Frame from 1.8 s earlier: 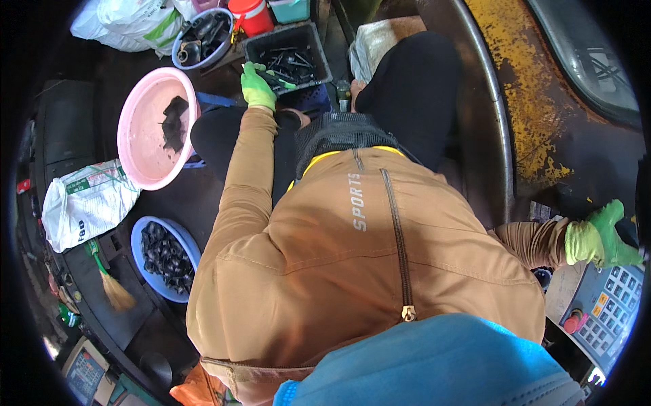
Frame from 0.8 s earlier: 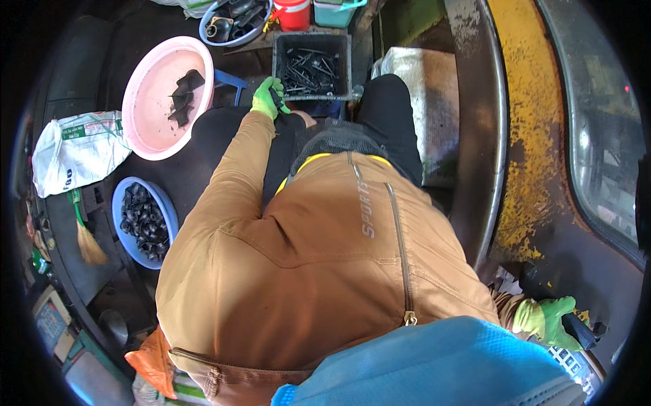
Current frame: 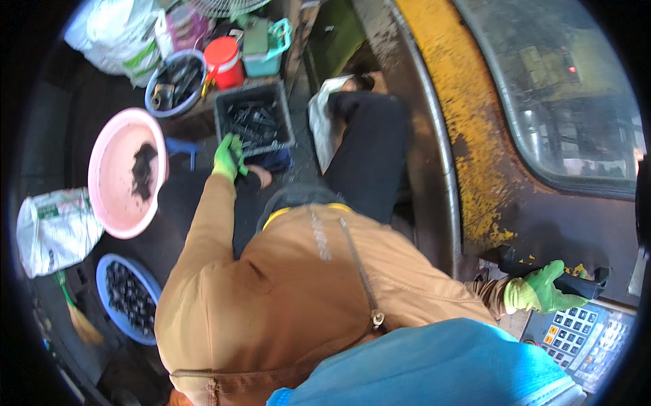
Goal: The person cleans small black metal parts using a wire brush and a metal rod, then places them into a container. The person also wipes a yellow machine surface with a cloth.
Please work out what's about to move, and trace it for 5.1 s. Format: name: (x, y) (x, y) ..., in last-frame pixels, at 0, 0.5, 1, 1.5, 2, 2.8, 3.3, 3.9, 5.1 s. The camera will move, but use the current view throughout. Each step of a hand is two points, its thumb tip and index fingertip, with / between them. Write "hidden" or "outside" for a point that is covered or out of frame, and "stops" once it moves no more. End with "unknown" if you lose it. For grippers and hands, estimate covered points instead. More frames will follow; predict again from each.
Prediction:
yellow sliding machine door with window: (529, 137) (538, 122) (532, 123) (483, 136) stops
black-handled trimming knife: (235, 158) (241, 156) (247, 152) (271, 146) (286, 95) (277, 126) (276, 111) (334, 89) (324, 98)
light blue basin of black molded parts: (176, 83) (176, 83) (176, 83) (176, 83) (176, 83) (176, 80) (155, 88) (247, 115) (255, 119)
left hand: (230, 134)/(240, 138) (237, 133)/(244, 137) (238, 132)/(242, 133) (266, 118)/(269, 112) (197, 99)/(204, 99) (193, 106)/(183, 113) (161, 116)/(153, 120) (232, 165)/(226, 154) (259, 154)/(249, 138)
right hand: (565, 247)/(594, 267) (563, 259)/(588, 290) (561, 261)/(582, 301) (518, 160)/(563, 160) (285, 108)/(282, 96) (278, 134)/(272, 127) (279, 122)/(275, 113) (332, 74)/(320, 72) (317, 72)/(307, 72)

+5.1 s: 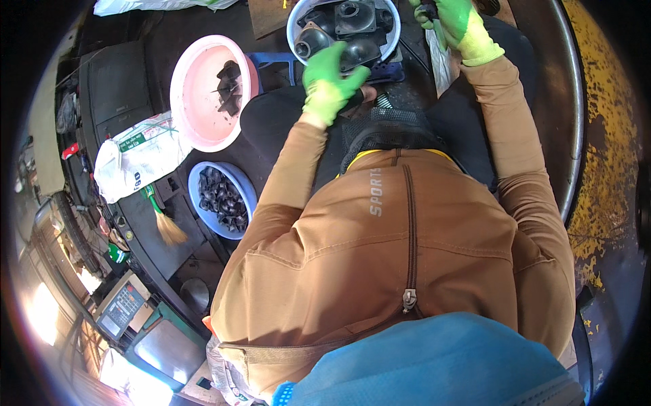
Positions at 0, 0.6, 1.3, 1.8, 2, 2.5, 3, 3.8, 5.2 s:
black-handled trimming knife: (429, 12) (404, 14) hidden hidden hidden hidden hidden hidden hidden
black flanged cone-shaped part: (360, 53) (349, 15) (383, 26) (384, 32) (386, 42) (391, 12) (388, 18) (389, 50) (382, 33)
left hand: (354, 69)/(342, 52) (355, 38)/outside (407, 32)/(367, 0) (417, 49)/(385, 7) (413, 65)/(403, 21) (387, 45)/outside (411, 27)/outside (387, 82)/(409, 50) (390, 57)/(402, 22)
right hand: outside (380, 13)/(367, 9) (371, 41)/(370, 10) (376, 60)/(364, 20) (385, 68)/(365, 27) (378, 32)/outside (381, 40)/(376, 7) (393, 54)/(372, 37) (385, 57)/(367, 34)

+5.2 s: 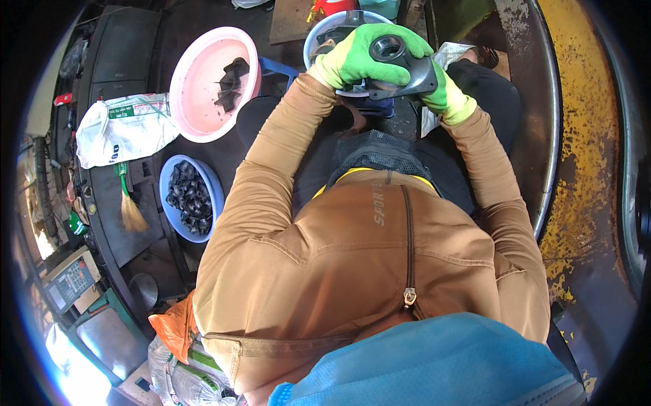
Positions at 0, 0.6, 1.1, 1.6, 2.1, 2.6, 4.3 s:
black-handled trimming knife: hidden hidden hidden hidden (408, 34) (392, 48) (409, 31)
black flanged cone-shaped part: (397, 63) (400, 41) (402, 56) (393, 88) (356, 41) (371, 55) (379, 31)
left hand: (402, 83)/(419, 56) (419, 49)/(407, 19) (418, 70)/(419, 40) (385, 105)/(416, 86) (371, 46)/(362, 29) (379, 69)/(377, 44) (392, 52)/(363, 8)
right hand: (394, 83)/(383, 61) (391, 50)/(395, 28) (387, 79)/(384, 47) (399, 96)/(374, 82) (411, 42)/(402, 30) (396, 62)/(387, 45) (390, 33)/(395, 23)

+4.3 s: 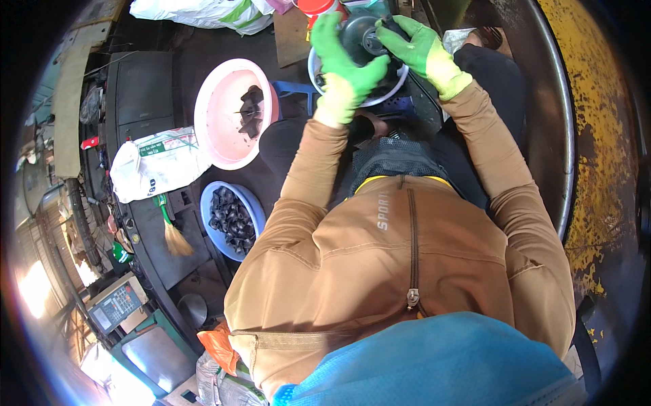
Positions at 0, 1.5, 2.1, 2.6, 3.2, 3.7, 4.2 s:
black-handled trimming knife: (395, 28) (410, 34) (389, 54) hidden hidden hidden hidden
black flanged cone-shaped part: (327, 74) (327, 74) (336, 50) (384, 59) (382, 67) (373, 70) (388, 44)
left hand: (381, 55)/(341, 18) (226, 139)/(219, 131) (347, 66)/(326, 46) (400, 64)/(379, 35) (393, 70)/(385, 46) (374, 81)/(398, 58) (404, 46)/(379, 23)
right hand: (376, 35)/(381, 23) (397, 19)/(392, 28) (384, 57)/(380, 52) (374, 65)/(369, 38) (385, 87)/(371, 65) (386, 74)/(369, 69) (380, 61)/(378, 37)

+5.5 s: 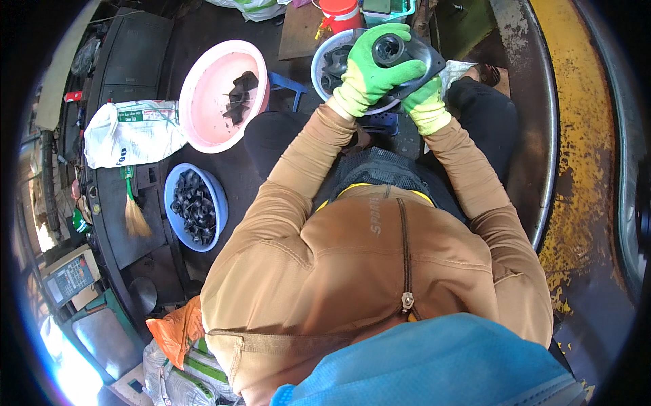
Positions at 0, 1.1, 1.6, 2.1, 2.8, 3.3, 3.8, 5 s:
black-handled trimming knife: hidden hidden (424, 58) (405, 52) hidden hidden hidden hidden
black flanged cone-shaped part: (402, 61) (383, 80) (362, 53) (370, 62) (372, 55) (393, 64) (404, 77) (406, 82)
left hand: (416, 73)/(408, 38) (364, 88)/(406, 72) (382, 59)/(368, 38) (379, 75)/(370, 51) (366, 48)/(372, 34) (407, 63)/(402, 43) (417, 93)/(415, 55) (418, 99)/(424, 65)
right hand: (386, 71)/(391, 47) (397, 82)/(387, 100) (426, 46)/(412, 49) (406, 57)/(404, 45) (388, 70)/(384, 59) (396, 72)/(394, 51) (386, 93)/(386, 65) (385, 108)/(385, 72)

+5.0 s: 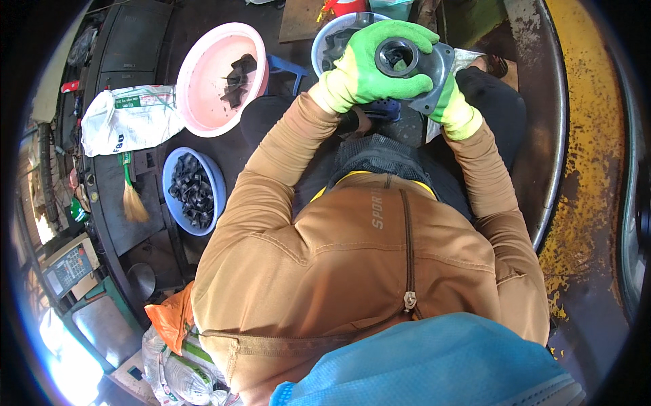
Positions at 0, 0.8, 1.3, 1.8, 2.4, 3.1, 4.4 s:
black-handled trimming knife: hidden (420, 74) (436, 49) (419, 77) (419, 68) (420, 49) (387, 51)
black flanged cone-shaped part: (411, 68) (390, 46) (405, 33) (395, 44) (390, 46) (363, 41) (364, 47)
left hand: (423, 86)/(431, 52) (387, 49)/(388, 21) (385, 34)/(394, 23) (411, 58)/(402, 24) (400, 62)/(395, 25) (373, 54)/(364, 24) (369, 59)/(367, 29)
right hand: (388, 94)/(388, 57) (409, 38)/(399, 34) (410, 43)/(412, 30) (416, 39)/(396, 33) (408, 41)/(396, 38) (421, 33)/(406, 32) (386, 60)/(383, 48)

